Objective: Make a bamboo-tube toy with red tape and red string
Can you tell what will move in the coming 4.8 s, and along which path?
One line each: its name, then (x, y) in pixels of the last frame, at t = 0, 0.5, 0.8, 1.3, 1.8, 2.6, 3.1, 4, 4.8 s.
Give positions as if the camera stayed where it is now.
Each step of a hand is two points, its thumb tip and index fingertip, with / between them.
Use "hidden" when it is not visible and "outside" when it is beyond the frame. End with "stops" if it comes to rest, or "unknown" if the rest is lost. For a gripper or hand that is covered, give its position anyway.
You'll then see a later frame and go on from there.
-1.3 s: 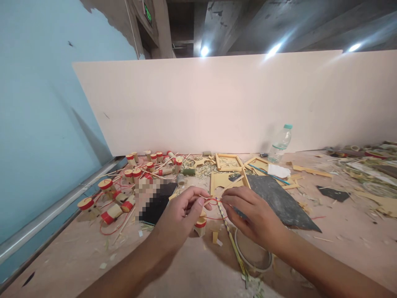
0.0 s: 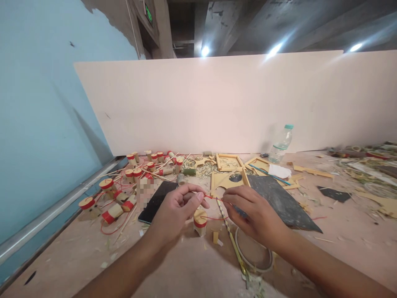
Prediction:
thin bamboo stick: hidden (228, 179) (228, 179) (228, 193) (222, 229) (220, 223) (216, 218) (225, 220) (227, 230)
red string: (213, 197) (213, 196) (211, 196) (215, 206) (217, 207) (216, 211) (217, 211) (226, 216) (226, 220)
left hand: (208, 193)/(205, 196) (207, 191)/(203, 197) (208, 193)/(205, 201) (217, 199)/(216, 214) (214, 205)/(214, 218) (214, 208)/(214, 224) (214, 213)/(214, 226) (218, 214)/(216, 228) (218, 222)/(209, 237)
right hand: (229, 202)/(220, 205) (229, 201)/(223, 205) (229, 203)/(222, 204) (221, 210)/(218, 213) (223, 211)/(218, 217) (221, 212)/(220, 222) (219, 212)/(218, 224) (226, 216)/(234, 231) (230, 220)/(238, 229)

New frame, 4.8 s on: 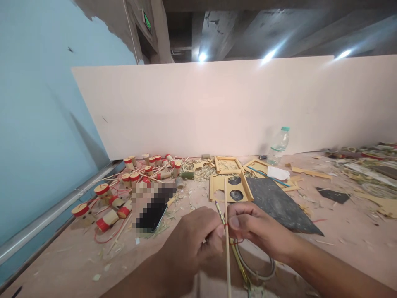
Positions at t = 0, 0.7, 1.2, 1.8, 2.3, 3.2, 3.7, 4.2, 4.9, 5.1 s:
thin bamboo stick: (227, 236) (222, 233) (224, 216) (225, 220) (227, 226) (226, 226) (227, 229) (228, 197) (216, 194) (210, 191)
red string: (226, 225) (220, 225) (222, 226) (222, 228) (221, 225) (222, 232) (223, 231) (227, 216) (222, 213) (222, 213)
left hand: (217, 227)/(209, 244) (214, 229)/(214, 240) (211, 224)/(210, 242) (213, 225)/(210, 244) (212, 226)/(213, 244) (213, 230)/(212, 248) (217, 232)/(217, 249) (209, 208)/(213, 204) (195, 194)/(201, 198) (189, 190)/(191, 176)
right hand: (229, 225)/(238, 235) (222, 221)/(230, 236) (221, 227)/(229, 242) (220, 233)/(230, 253) (225, 232)/(232, 249) (226, 241)/(242, 257) (228, 239)/(241, 260) (234, 193)/(232, 208) (235, 190)/(243, 207) (234, 188)/(252, 206)

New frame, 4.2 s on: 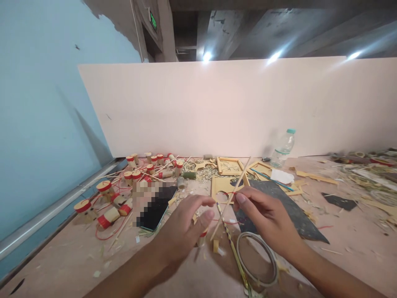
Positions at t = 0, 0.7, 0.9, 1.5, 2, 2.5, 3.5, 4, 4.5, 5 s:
bamboo tube toy with red tape: (202, 234) (202, 234) (202, 234) (200, 228) (195, 214) (194, 211) (176, 188) (170, 181) (171, 181) (188, 194)
thin bamboo stick: (231, 199) (218, 195) (212, 192) (204, 165) (210, 163) (225, 152) (234, 154) (235, 159) (236, 159) (248, 138)
red string: (228, 219) (224, 214) (224, 214) (226, 202) (224, 197) (224, 187) (214, 169) (210, 166) (209, 166) (229, 164)
left hand: (211, 210)/(215, 205) (196, 195)/(202, 199) (190, 190)/(193, 176) (195, 231)/(209, 223) (196, 212)/(207, 205) (198, 209)/(203, 198) (182, 183)/(182, 178) (177, 177)/(174, 170) (178, 177)/(175, 170) (191, 195)/(194, 184)
right hand: (237, 195)/(234, 210) (238, 191)/(246, 209) (237, 190)/(254, 209) (230, 168)/(246, 190) (233, 169)/(239, 187) (243, 162)/(244, 176) (252, 158)/(252, 165) (256, 159)/(256, 165) (256, 159)/(257, 166) (266, 148)/(264, 160)

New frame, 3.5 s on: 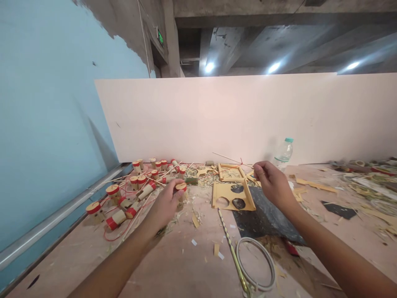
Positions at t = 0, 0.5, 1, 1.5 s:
bamboo tube toy with red tape: (181, 192) (175, 186) (175, 186) (192, 198)
thin bamboo stick: (234, 161) (236, 166) (236, 166) (247, 147)
red string: (215, 175) (212, 172) (211, 172) (229, 170)
left hand: (185, 187)/(185, 183) (181, 182)/(178, 176) (181, 182)/(179, 175) (194, 199)/(197, 189)
right hand: (251, 165)/(252, 171) (255, 166)/(256, 172) (255, 166)/(257, 173) (263, 156)/(263, 167)

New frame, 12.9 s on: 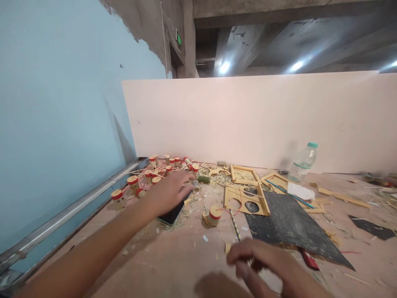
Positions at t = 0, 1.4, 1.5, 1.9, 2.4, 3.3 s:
bamboo tube toy with red tape: (213, 217) (220, 215) (222, 217) stops
left hand: (193, 184)/(195, 180) (227, 212)/(226, 207) (229, 215)/(228, 208) (225, 211)/(224, 201) (227, 219)/(227, 201) (225, 222)/(226, 199)
right hand: (234, 262)/(225, 262) (225, 220)/(225, 224) (227, 217)/(226, 222) (225, 215)/(228, 227) (223, 223)/(225, 226) (226, 219)/(227, 224)

